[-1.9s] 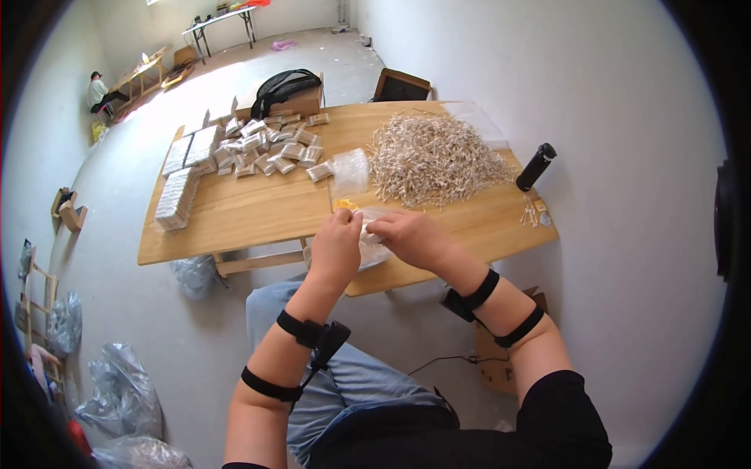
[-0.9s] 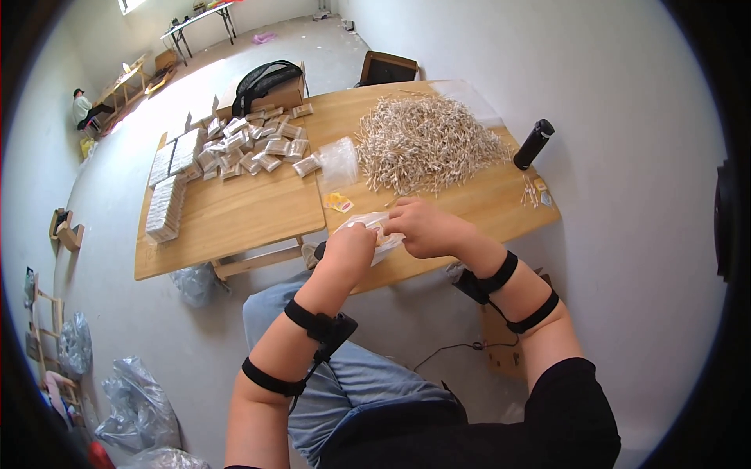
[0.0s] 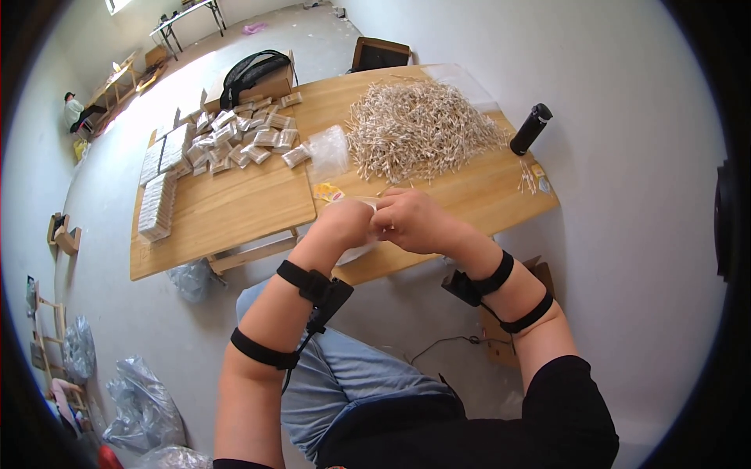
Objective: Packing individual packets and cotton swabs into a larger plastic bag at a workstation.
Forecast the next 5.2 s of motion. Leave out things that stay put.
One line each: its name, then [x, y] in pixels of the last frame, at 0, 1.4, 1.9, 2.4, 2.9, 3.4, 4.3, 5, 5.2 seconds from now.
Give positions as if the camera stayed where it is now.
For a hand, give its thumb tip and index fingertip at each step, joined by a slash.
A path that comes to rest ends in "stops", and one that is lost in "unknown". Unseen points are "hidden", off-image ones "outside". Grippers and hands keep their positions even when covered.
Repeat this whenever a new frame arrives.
large clear plastic bag: [359, 234] [363, 243] [363, 243] [363, 243] [363, 243] [363, 243] [355, 253] [372, 238] [385, 243]
cotton swab packet: [296, 156] [296, 156] [300, 163] [285, 210] [276, 208] [277, 206] [342, 237] hidden hidden
cotton swab packet: [256, 154] [256, 154] [249, 155] [230, 211] [225, 219] stops
cotton swab packet: [265, 137] [265, 137] [259, 143] [237, 197] [233, 203] stops
cotton swab packet: [285, 140] [285, 140] [282, 142] [261, 187] [257, 192] stops
cotton swab packet: hidden hidden [264, 135] [232, 169] stops
left hand: [368, 238]/[367, 226] [296, 194]/[291, 174] [300, 153]/[287, 139] [282, 201]/[267, 186] [280, 218]/[282, 204] [270, 197]/[275, 190] [331, 239]/[328, 229] [346, 240]/[342, 233] [357, 239]/[354, 230]
right hand: [381, 232]/[384, 231] [421, 219]/[426, 201] [428, 222]/[428, 206] [425, 217]/[426, 204] [420, 216]/[421, 203] [425, 191]/[425, 171] [354, 239]/[341, 228] [360, 259]/[363, 254] [362, 250]/[362, 246]

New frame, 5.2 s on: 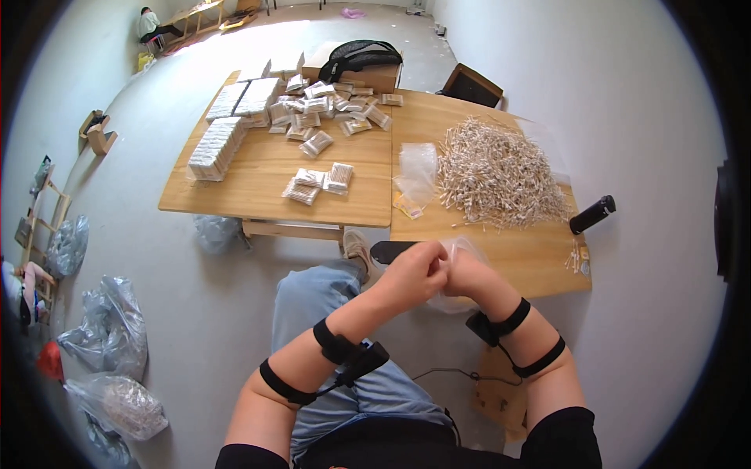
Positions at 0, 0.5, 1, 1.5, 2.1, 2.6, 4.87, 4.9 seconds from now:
large clear plastic bag: [455, 277] [434, 273] [439, 271] [449, 271] [446, 263] [444, 267] [448, 276] [448, 276]
cotton swab packet: [300, 192] [288, 195] [271, 198] [487, 273] [465, 261] hidden hidden hidden
cotton swab packet: [309, 178] [309, 178] [309, 178] [309, 178] [309, 178] [309, 178] [438, 260] [436, 260]
left hand: [443, 267]/[440, 257] [312, 208]/[295, 193] [275, 198]/[275, 187] [468, 274]/[469, 254] [456, 280]/[458, 264] [449, 285]/[452, 273] [422, 249]/[403, 231] [418, 250]/[397, 231]
right hand: [429, 276]/[428, 271] [477, 274]/[472, 268] [481, 270]/[491, 253] [479, 255]/[481, 257] [480, 255]/[478, 259] [482, 259]/[483, 264] [477, 291]/[472, 269] [472, 291]/[465, 271]

